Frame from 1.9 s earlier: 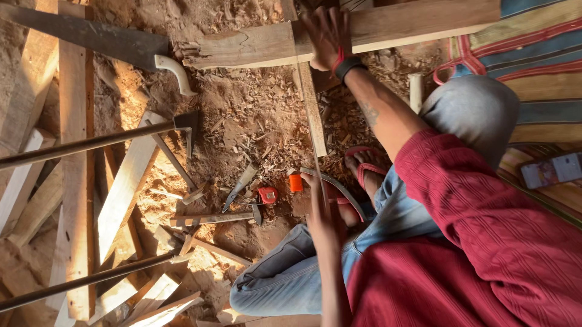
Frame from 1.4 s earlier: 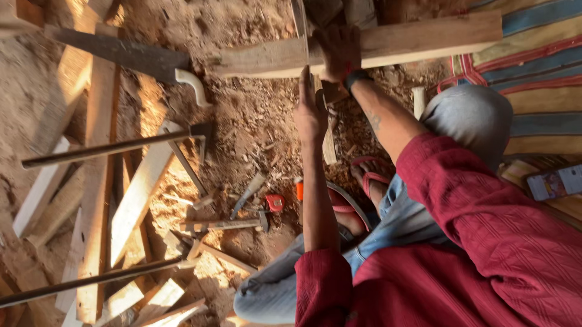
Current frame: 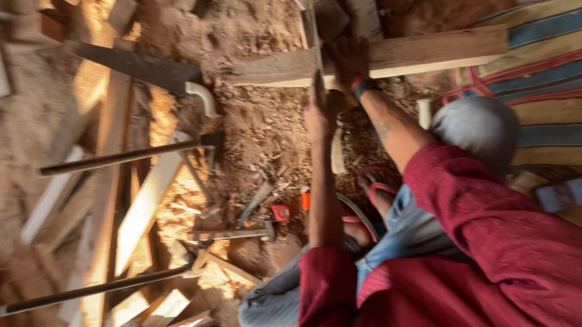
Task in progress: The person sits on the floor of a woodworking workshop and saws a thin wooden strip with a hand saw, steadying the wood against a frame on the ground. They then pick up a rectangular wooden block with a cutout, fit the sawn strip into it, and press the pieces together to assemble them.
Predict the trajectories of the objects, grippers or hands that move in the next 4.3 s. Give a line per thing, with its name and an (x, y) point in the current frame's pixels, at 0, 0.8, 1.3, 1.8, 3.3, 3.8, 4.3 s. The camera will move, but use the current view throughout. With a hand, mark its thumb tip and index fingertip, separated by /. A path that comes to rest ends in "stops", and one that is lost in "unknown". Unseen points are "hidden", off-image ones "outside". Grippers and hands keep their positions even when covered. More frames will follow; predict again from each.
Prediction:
hand saw with long narrow blade: (317, 47) (316, 69) (315, 77) (327, 165) (337, 157) (318, 54) (333, 149)
tapered wooden beam with cutout: (369, 58) (368, 64) (370, 63) (370, 60) (353, 61) stops
left hand: (325, 93)/(311, 69) (328, 125)/(317, 104) (327, 144)/(317, 123) (343, 225)/(331, 212) (357, 227)/(340, 199) (330, 109)/(318, 89) (352, 224)/(341, 202)
right hand: (321, 76)/(316, 28) (327, 83)/(318, 36) (328, 85)/(318, 36) (331, 76)/(320, 34) (318, 78)/(326, 41) (328, 65)/(308, 29) (328, 79)/(323, 37)

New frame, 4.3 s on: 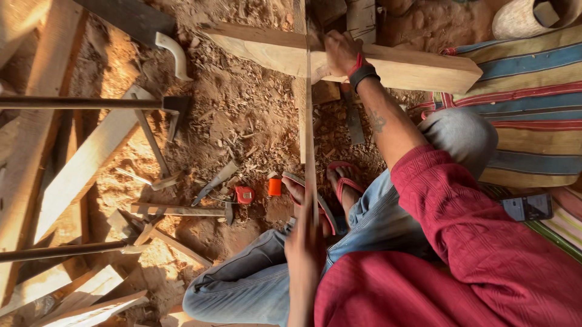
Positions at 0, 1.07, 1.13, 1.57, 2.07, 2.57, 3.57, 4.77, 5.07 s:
hand saw with long narrow blade: (309, 141) (311, 58) (312, 106) (309, 50) (307, 161) (308, 102) (306, 138) (304, 154) (305, 79)
left hand: (316, 219)/(309, 195) (314, 121)/(305, 92) (318, 170)/(304, 140) (311, 113)/(303, 87) (314, 238)/(305, 218) (312, 167)/(302, 143) (310, 205)/(302, 176) (307, 223)/(297, 197) (305, 142)/(299, 114)
right hand: (314, 68)/(318, 24) (307, 71)/(316, 28) (309, 73)/(315, 32) (307, 80)/(309, 23) unknown

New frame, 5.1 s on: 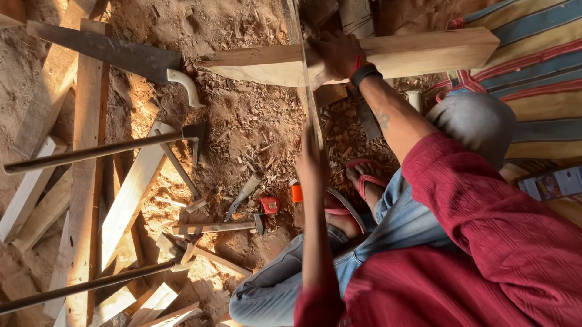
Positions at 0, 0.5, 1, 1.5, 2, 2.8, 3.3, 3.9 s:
hand saw with long narrow blade: (306, 82) (319, 177) (308, 105) (302, 41) (313, 155) (316, 151) (313, 150) (313, 173)
tapered wooden beam with cutout: (353, 58) (351, 56) (357, 58) (358, 59) (358, 55) (351, 44) (350, 52) (350, 61)
left hand: (318, 143)/(306, 117) (335, 249)/(321, 233) (324, 167)/(311, 148) (314, 91)/(298, 67) (328, 213)/(318, 198) (331, 227)/(316, 208) (331, 227)/(316, 209) (335, 250)/(316, 232)
right hand: (311, 88)/(301, 32) (309, 88)/(304, 40) (306, 86)/(309, 43) (302, 85)/(297, 30) (304, 85)/(314, 48) (299, 77)/(296, 16) unknown

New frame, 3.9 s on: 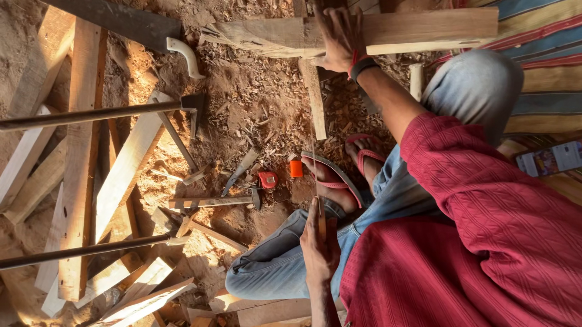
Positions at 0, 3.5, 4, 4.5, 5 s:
hand saw with long narrow blade: (313, 141) (305, 42) (303, 28) (314, 143) (309, 103)
left hand: (333, 219)/(315, 198) (320, 109)/(304, 82) (314, 90)/(302, 62) (328, 208)/(317, 191) (325, 161)/(310, 137)
right hand: (308, 66)/outside (309, 55)/(319, 11) (306, 58)/(305, 2) unknown

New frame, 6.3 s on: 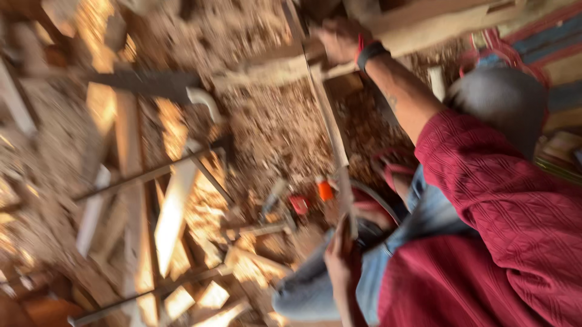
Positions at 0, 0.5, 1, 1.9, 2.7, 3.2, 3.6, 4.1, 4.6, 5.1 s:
hand saw with long narrow blade: (339, 159) (322, 126) (333, 157) (325, 143) (351, 133) (325, 109) (325, 101) (323, 126) (305, 59) (337, 159)
tapered wooden beam with cutout: (368, 47) (369, 49) (365, 38) (369, 39) (367, 36) (358, 30) (351, 25) (351, 46) stops
left hand: (348, 224)/(331, 204) (342, 194)/(329, 175) (361, 222)/(344, 206) (353, 212)/(337, 195) (375, 201)/(368, 178) (347, 178)/(327, 160) (358, 174)/(337, 156) (352, 188)/(332, 172) (330, 113)/(315, 94) (362, 231)/(346, 212)
right hand: (315, 78)/(310, 27) (316, 88)/(309, 26) (316, 82)/(310, 26) (319, 80)/(318, 37) (316, 71)/(320, 27) unknown

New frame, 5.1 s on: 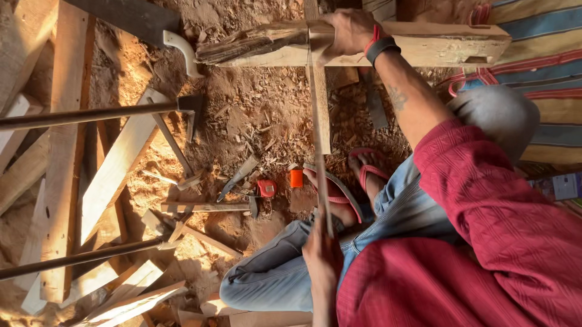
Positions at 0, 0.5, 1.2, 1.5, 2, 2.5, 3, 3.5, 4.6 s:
hand saw with long narrow blade: (318, 150) (315, 117) (314, 148) (307, 82) (311, 161) (310, 110) (308, 35) (307, 85) (308, 147)
left hand: (328, 226)/(317, 205) (327, 179)/(318, 155) (325, 215)/(314, 192) (315, 143)/(308, 119) (322, 233)/(312, 213) (323, 176)/(312, 152) (313, 92)/(306, 67) (315, 150)/(309, 127) (320, 220)/(308, 200)
right hand: (315, 69)/(319, 15) (315, 61)/(321, 21) (310, 67)/(318, 20) (306, 76)/(317, 17) (310, 74)/(315, 14) (309, 71)/(320, 29) (309, 73)/(317, 16) (307, 75)/(319, 30) (309, 72)/(316, 20)

